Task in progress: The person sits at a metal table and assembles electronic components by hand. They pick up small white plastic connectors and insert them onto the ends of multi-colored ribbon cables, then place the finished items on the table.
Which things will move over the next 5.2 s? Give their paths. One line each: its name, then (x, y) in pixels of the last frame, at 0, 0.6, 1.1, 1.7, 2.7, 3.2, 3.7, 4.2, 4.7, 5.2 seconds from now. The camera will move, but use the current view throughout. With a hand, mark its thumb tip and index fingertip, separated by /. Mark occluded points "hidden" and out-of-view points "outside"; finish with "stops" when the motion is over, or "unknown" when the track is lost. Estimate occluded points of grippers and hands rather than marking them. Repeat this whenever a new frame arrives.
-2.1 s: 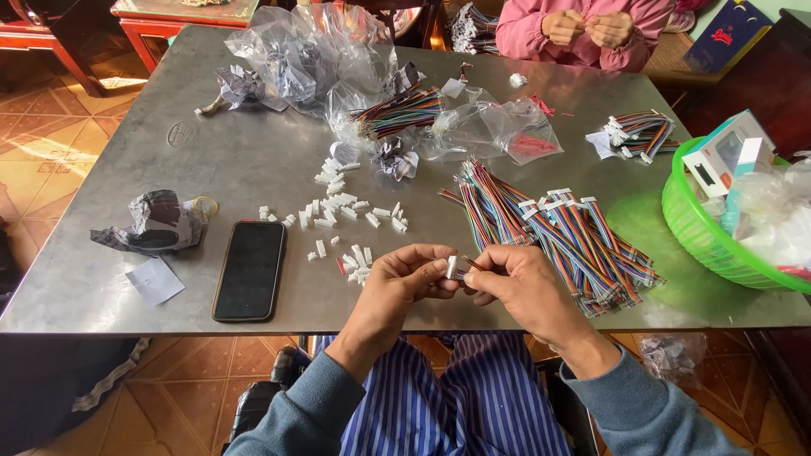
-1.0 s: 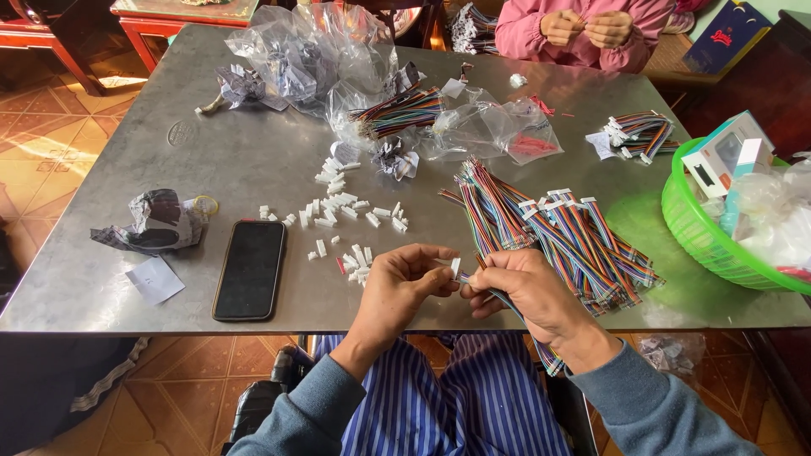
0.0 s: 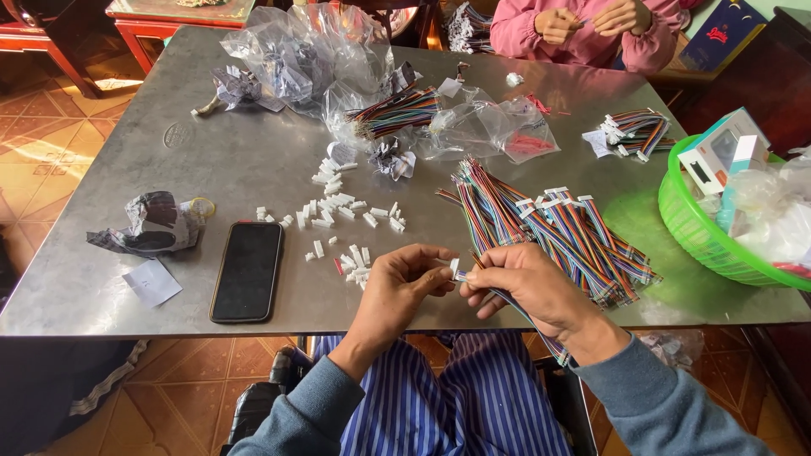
multi-colored ribbon cable: (512, 303) (515, 306) (476, 267) (470, 272) (470, 272) (469, 269) (462, 269) stops
left hand: (450, 272)/(452, 254) (451, 273)/(452, 254) (448, 273)/(449, 254) (447, 273)/(448, 254) (447, 270)/(443, 248) (443, 269)/(442, 247) (441, 268)/(444, 251) (437, 263)/(439, 248) (442, 259)/(447, 271) (441, 260)/(447, 277)
right hand: (468, 279)/(467, 290) (467, 282)/(466, 291) (460, 273)/(465, 287) (456, 290)/(461, 294) (456, 290)/(466, 290) (455, 281)/(460, 285) (460, 272)/(455, 284) (455, 274)/(451, 282) (447, 275)/(440, 282) (446, 280)/(445, 287)

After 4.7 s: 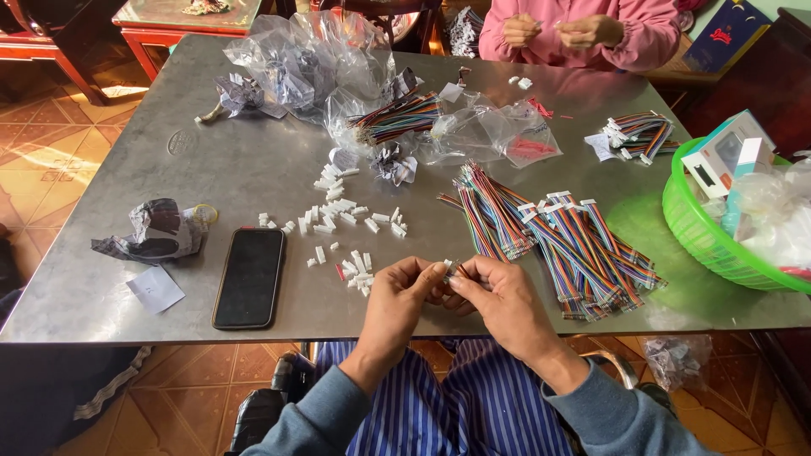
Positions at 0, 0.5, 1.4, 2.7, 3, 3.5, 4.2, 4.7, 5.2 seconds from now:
multi-colored ribbon cable: (460, 275) (463, 278) (459, 274) (468, 288) (480, 303) (498, 331) (494, 332) (501, 318) (504, 326)
small white plastic connector: (447, 265) (448, 265) (442, 191) (456, 204) (474, 223) hidden hidden (446, 303) (445, 285)
left hand: (444, 263)/(449, 276) (443, 264)/(449, 282) (470, 305)/(468, 325) (480, 323)/(464, 340) (490, 343)/(486, 352) (464, 284)/(437, 254) (454, 273)/(458, 291) (454, 291)/(456, 283) (445, 282)/(446, 270)
right hand: (449, 280)/(443, 287) (448, 285)/(448, 292) (462, 301)/(456, 296) (474, 286)/(474, 286) (491, 262)/(490, 260) (475, 283)/(480, 292) (457, 286)/(457, 291) (476, 271)/(475, 274) (474, 279)/(472, 282)

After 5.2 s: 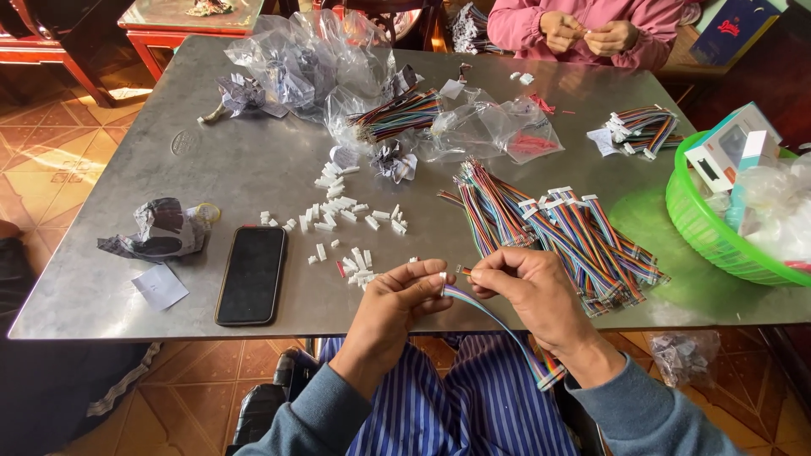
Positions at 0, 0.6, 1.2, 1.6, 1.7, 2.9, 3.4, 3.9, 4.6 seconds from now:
multi-colored ribbon cable: (502, 323) (501, 327) (500, 327) (499, 327) (499, 327) (508, 330) (506, 327) (473, 290) (478, 295)

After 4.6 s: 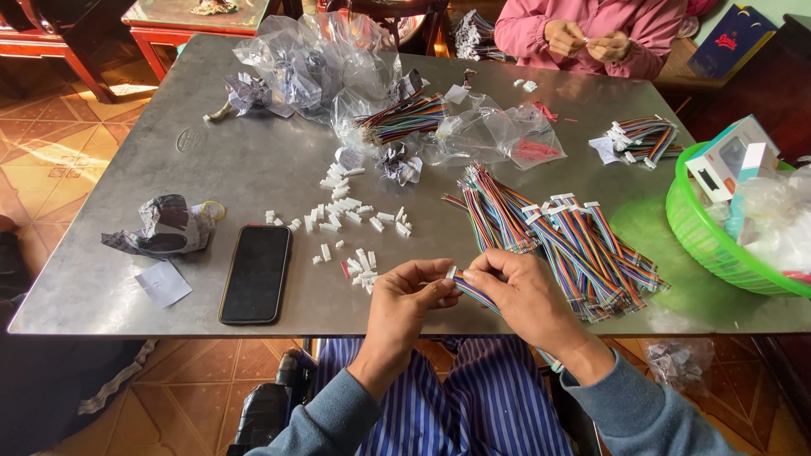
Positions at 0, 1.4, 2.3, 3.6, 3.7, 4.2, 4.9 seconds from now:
multi-colored ribbon cable: (482, 298) (459, 289) (471, 304) (481, 329) (478, 327) (481, 327) (479, 340)
left hand: (453, 282)/(450, 264) (448, 269)/(454, 282) (451, 267)/(456, 284) (437, 257)/(442, 283) (432, 256)/(438, 283) (458, 281)/(446, 254) (462, 283)/(452, 263)
right hand: (472, 274)/(468, 289) (457, 275)/(457, 290) (459, 278)/(459, 290) (458, 319)/(470, 323) (456, 316)/(468, 320) (461, 295)/(469, 302) (459, 309)/(471, 313)

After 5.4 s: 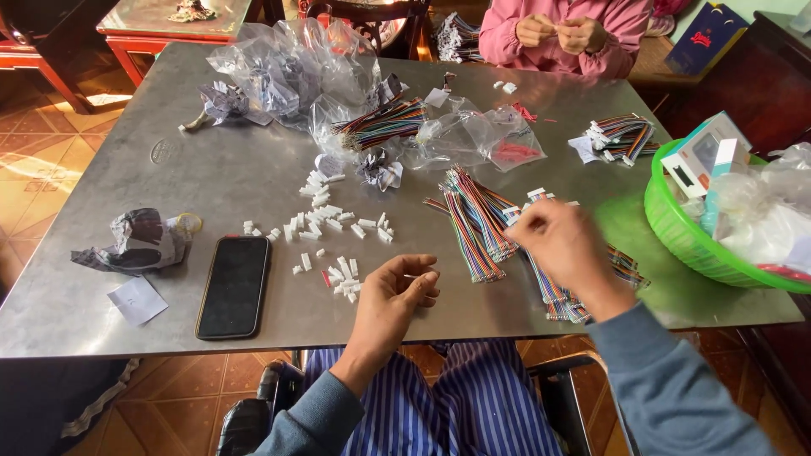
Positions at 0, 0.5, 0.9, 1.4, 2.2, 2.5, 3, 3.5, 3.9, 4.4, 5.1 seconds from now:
multi-colored ribbon cable: hidden (443, 233) (434, 236) (429, 237) (444, 242) (454, 250) (467, 269) (485, 284) (469, 342) (486, 344) (496, 319)
left hand: (433, 278)/(431, 262) (437, 281)/(433, 264) (436, 289)/(427, 261) (432, 287)/(420, 252) (437, 294)/(421, 246) (432, 297)/(423, 254) (451, 314)/(439, 266) (466, 344)/(466, 299) (444, 286)/(439, 283) (456, 296)/(448, 302) (386, 277)/(360, 270)
right hand: (515, 234)/(516, 231) (465, 269)/(465, 265) (437, 277)/(439, 279) (433, 270)/(429, 284) (442, 280)/(445, 277) (432, 289)/(428, 288) (448, 283)/(455, 282) (481, 247)/(492, 248) (437, 299)/(446, 302) (440, 316)/(449, 315) (463, 285)/(464, 289)

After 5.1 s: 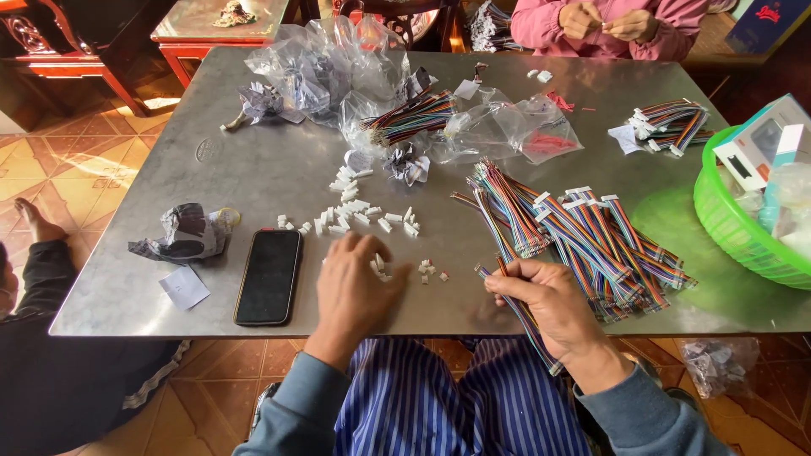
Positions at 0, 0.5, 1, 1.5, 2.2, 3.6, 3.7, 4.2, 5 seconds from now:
multi-colored ribbon cable: (522, 317) (514, 308) (481, 266) (478, 270) (483, 272) (486, 270) (483, 269) (480, 268) (475, 266)
small white plastic connector: hidden hidden (449, 260) (460, 265) (464, 270) (464, 269) (461, 269) (462, 269) (455, 265)
left hand: (410, 272)/(385, 264) (386, 256)/(379, 254) (448, 262)/(452, 247) (454, 266)/(459, 249) (459, 270)/(466, 255) (461, 278)/(464, 254) (459, 278)/(462, 254) (457, 278)/(461, 256) (453, 274)/(455, 256)
right hand: (488, 281)/(489, 285) (481, 283)/(483, 286) (473, 280)/(474, 286) (469, 283)/(472, 287) (477, 283)/(482, 292) (481, 282)/(483, 286) (476, 282)/(476, 286) (475, 282)/(472, 286) (466, 272)/(461, 286)

